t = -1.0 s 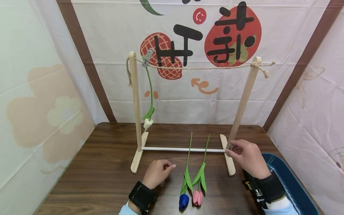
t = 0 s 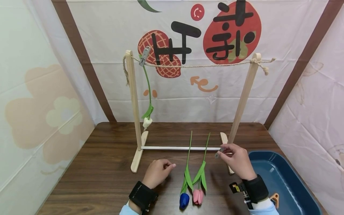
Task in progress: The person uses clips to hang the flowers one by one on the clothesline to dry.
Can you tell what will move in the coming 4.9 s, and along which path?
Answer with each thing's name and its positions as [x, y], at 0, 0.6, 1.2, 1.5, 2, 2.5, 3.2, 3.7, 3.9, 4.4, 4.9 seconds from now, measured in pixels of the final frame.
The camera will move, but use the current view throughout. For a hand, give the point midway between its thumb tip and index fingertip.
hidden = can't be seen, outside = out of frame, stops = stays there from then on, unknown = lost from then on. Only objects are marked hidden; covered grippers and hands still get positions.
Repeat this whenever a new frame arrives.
blue artificial tulip: [187, 172] [187, 172] [187, 172] [187, 172] [187, 172] [187, 172] [187, 172] [184, 171] [182, 170] [182, 165] [181, 153]
left hand: [167, 166] [166, 165] [169, 160] [173, 157] [179, 157] [180, 159] [180, 162] [178, 161] [177, 160] [179, 155] [178, 145]

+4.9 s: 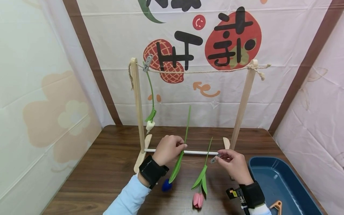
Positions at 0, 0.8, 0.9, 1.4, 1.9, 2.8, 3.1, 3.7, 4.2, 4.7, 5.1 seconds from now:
blue artificial tulip: [182, 155] [181, 136] [181, 134] [181, 126] [181, 121] [180, 117] stops
gray clothes clip: [216, 158] [215, 159] [215, 159] [214, 160] [214, 159] [214, 157] [215, 145] [207, 119] [199, 100] [193, 79] [187, 67]
left hand: [179, 147] [176, 130] [176, 128] [177, 120] [176, 116] [174, 113] stops
right hand: [210, 155] [209, 155] [209, 155] [208, 156] [208, 156] [210, 152] [211, 142] [205, 119] [197, 98] [193, 77] [186, 62]

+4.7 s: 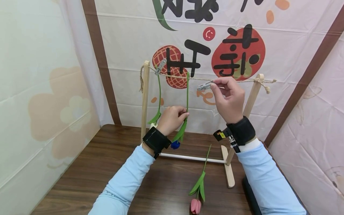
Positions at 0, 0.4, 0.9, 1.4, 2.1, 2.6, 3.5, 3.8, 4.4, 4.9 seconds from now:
gray clothes clip: [205, 86] [200, 74] [195, 73] [192, 74] [191, 77] [190, 80] stops
right hand: [205, 84] [200, 70] [195, 67] [191, 69] [188, 71] [187, 74] [187, 73] [187, 73] [194, 72] [199, 75]

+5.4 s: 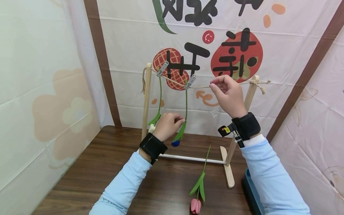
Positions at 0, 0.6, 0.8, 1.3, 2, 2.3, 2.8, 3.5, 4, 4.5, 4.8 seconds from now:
left hand: [177, 121] [177, 122] [177, 124] [176, 130] [176, 142] [177, 147] [177, 155] [177, 164] [179, 163] [179, 165] [180, 168]
right hand: [204, 84] [207, 93] [208, 98] [212, 110] [218, 127] [219, 133] [219, 141] [218, 153] [215, 153] [214, 160] [216, 162]

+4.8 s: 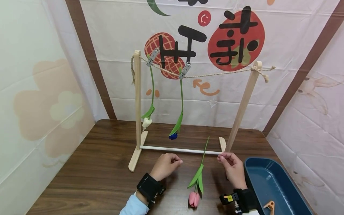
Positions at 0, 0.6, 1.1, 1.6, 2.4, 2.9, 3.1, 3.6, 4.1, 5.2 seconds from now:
right hand: [213, 155] [213, 154] [225, 153] [238, 152] [250, 172] [254, 188] [257, 194] [257, 198] [258, 203] [258, 194]

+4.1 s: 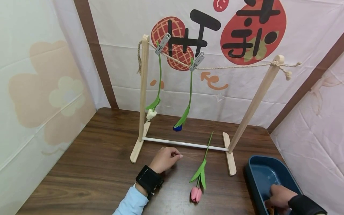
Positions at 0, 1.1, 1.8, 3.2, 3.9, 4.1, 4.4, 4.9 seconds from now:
orange clothes clip: [271, 210] [275, 207] [276, 182] [230, 164] [211, 162] [207, 160] [205, 157] [201, 155]
right hand: [260, 204] [262, 196] [265, 172] [226, 157] [208, 155] [204, 154] [202, 150] [197, 149]

